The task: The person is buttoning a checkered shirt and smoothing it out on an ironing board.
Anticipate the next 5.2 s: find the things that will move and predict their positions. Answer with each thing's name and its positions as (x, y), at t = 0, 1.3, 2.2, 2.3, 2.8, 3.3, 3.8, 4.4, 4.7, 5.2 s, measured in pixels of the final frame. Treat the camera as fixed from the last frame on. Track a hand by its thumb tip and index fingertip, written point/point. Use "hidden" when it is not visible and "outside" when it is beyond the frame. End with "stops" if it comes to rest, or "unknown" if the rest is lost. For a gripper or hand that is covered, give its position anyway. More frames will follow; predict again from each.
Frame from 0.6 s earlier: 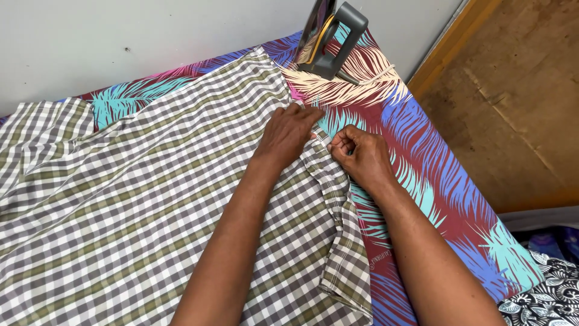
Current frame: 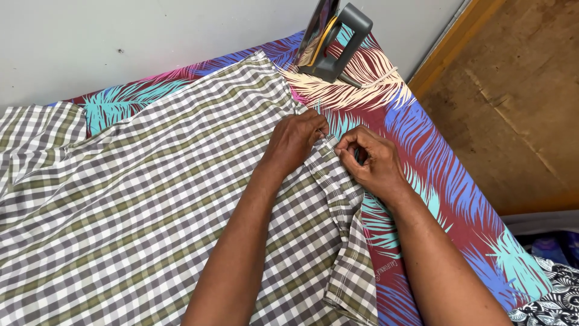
green, grey and white checkered shirt: (145, 231) (143, 229) (158, 220) (160, 223) (158, 216) (156, 215) (143, 239) (138, 225) (139, 230) (175, 231)
left hand: (324, 134)/(324, 134) (321, 140)/(329, 131) (304, 169)/(317, 168) (316, 163)/(314, 164) (336, 159)/(331, 150) (338, 154)/(320, 128) (326, 134)/(313, 125) (268, 65)/(253, 64) (269, 53)/(260, 57) (237, 71)/(228, 64)
right hand: (337, 149)/(337, 147) (338, 149)/(335, 143) (370, 306)/(372, 245) (377, 296)/(384, 243) (414, 311)/(419, 265) (383, 285)/(381, 250) (339, 218)/(346, 185) (284, 126)/(291, 104) (303, 114)/(307, 95) (298, 123)/(300, 99)

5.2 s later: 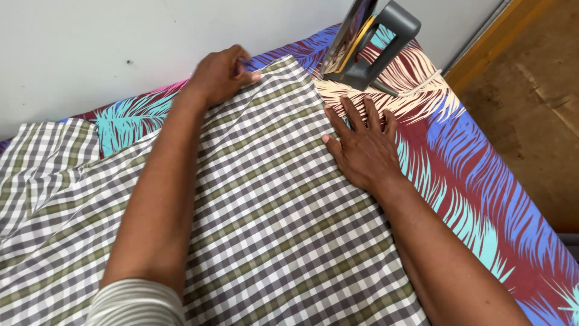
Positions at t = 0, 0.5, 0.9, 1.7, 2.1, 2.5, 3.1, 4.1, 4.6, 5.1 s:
green, grey and white checkered shirt: (194, 254) (170, 254) (163, 261) (140, 259) (138, 257) (196, 247) (154, 276) (161, 274) (181, 250) (181, 241)
left hand: (257, 76)/(247, 68) (141, 148)/(137, 138) (117, 140)/(108, 142) (270, 76)/(265, 72) (270, 66)/(263, 67) (258, 80)/(245, 74) (111, 158)/(98, 159) (167, 161)/(153, 156) (172, 122)/(159, 121) (139, 126)/(130, 136)
right hand: (326, 136)/(327, 107) (324, 137)/(329, 111) (307, 154)/(308, 127) (310, 152)/(306, 119) (313, 144)/(314, 112) (317, 143)/(317, 111) (317, 144)/(315, 112) (322, 164)/(304, 140) (281, 95)/(268, 86) (286, 49)/(288, 51)

